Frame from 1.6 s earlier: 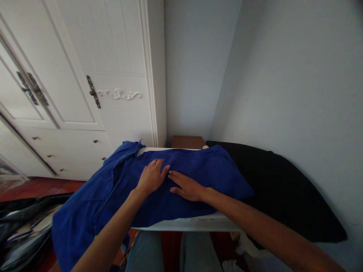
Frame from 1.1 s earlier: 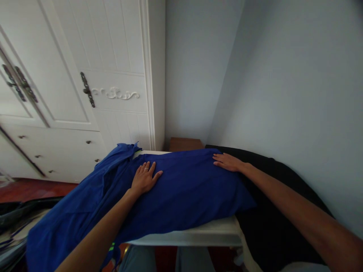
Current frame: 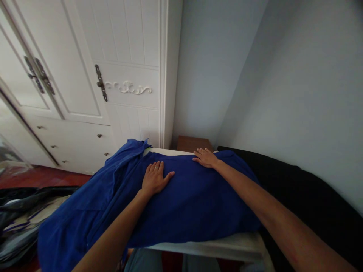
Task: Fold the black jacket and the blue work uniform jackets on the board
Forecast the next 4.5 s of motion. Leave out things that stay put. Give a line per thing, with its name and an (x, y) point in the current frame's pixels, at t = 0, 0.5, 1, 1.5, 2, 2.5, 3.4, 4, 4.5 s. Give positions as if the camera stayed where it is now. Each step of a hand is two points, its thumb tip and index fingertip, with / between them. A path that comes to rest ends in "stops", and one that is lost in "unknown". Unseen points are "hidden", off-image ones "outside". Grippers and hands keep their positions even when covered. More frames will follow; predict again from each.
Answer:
folded blue work jacket: (187, 198) (196, 196) (196, 196) (196, 196) (196, 196) (196, 196) (196, 196) (196, 196) (192, 195)
left hand: (174, 172)/(163, 162) (173, 172)/(163, 162) (173, 172)/(163, 162) (174, 172)/(163, 163) (169, 166)/(162, 161) (195, 212)/(192, 189) (162, 200)/(164, 196) (152, 235)/(148, 239) (143, 219)/(144, 219)
right hand: (193, 159)/(194, 153) (233, 156)/(235, 159) (225, 151)/(222, 147) (219, 159)/(221, 152) (228, 270)/(208, 228) (243, 225)/(231, 203) outside/(229, 260) (189, 263)/(185, 260) (172, 244)/(170, 239)

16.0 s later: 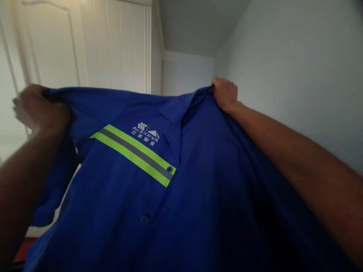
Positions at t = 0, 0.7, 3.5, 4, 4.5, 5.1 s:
blue work jacket with reflective stripes: (170, 193) (192, 262) (178, 271) (171, 249) (180, 269) outside
left hand: (63, 92)/(48, 96) (148, 231)/(149, 208) (128, 185)/(129, 185) (98, 147)/(95, 150) (116, 198)/(122, 186) (128, 246)/(135, 226)
right hand: (213, 86)/(212, 86) (208, 191)/(201, 179) (260, 156)/(276, 160) (256, 79)/(275, 86) (250, 161)/(239, 156) (265, 155)/(258, 160)

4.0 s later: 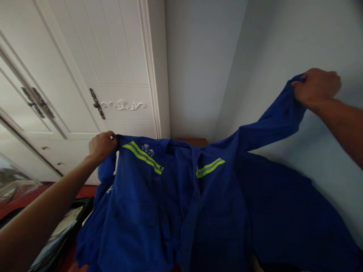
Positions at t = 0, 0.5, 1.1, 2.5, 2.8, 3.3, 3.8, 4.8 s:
blue work jacket with reflective stripes: (181, 208) (183, 208) (182, 207) (185, 207) (187, 209) (186, 210) stops
left hand: (117, 139)/(114, 139) (141, 175)/(141, 165) (156, 201)/(156, 189) (175, 200)/(173, 209) (184, 202)/(183, 213) (179, 196)/(168, 209) (180, 216)/(181, 213) (170, 242)/(169, 233)
right hand: (284, 81)/(301, 92) (241, 155)/(235, 149) (255, 152)/(248, 153) (255, 148)/(252, 146) (240, 157)/(234, 156) (233, 149)/(228, 149) (169, 166)/(173, 162) (189, 153)/(190, 149)

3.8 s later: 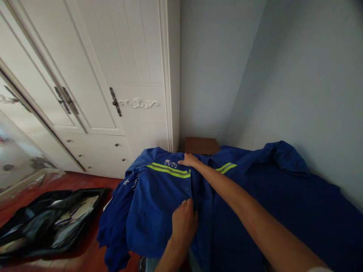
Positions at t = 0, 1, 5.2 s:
left hand: (192, 211)/(192, 209) (181, 235)/(180, 226) unknown
right hand: (180, 163)/(183, 159) (200, 151)/(201, 148) (167, 171)/(162, 165)

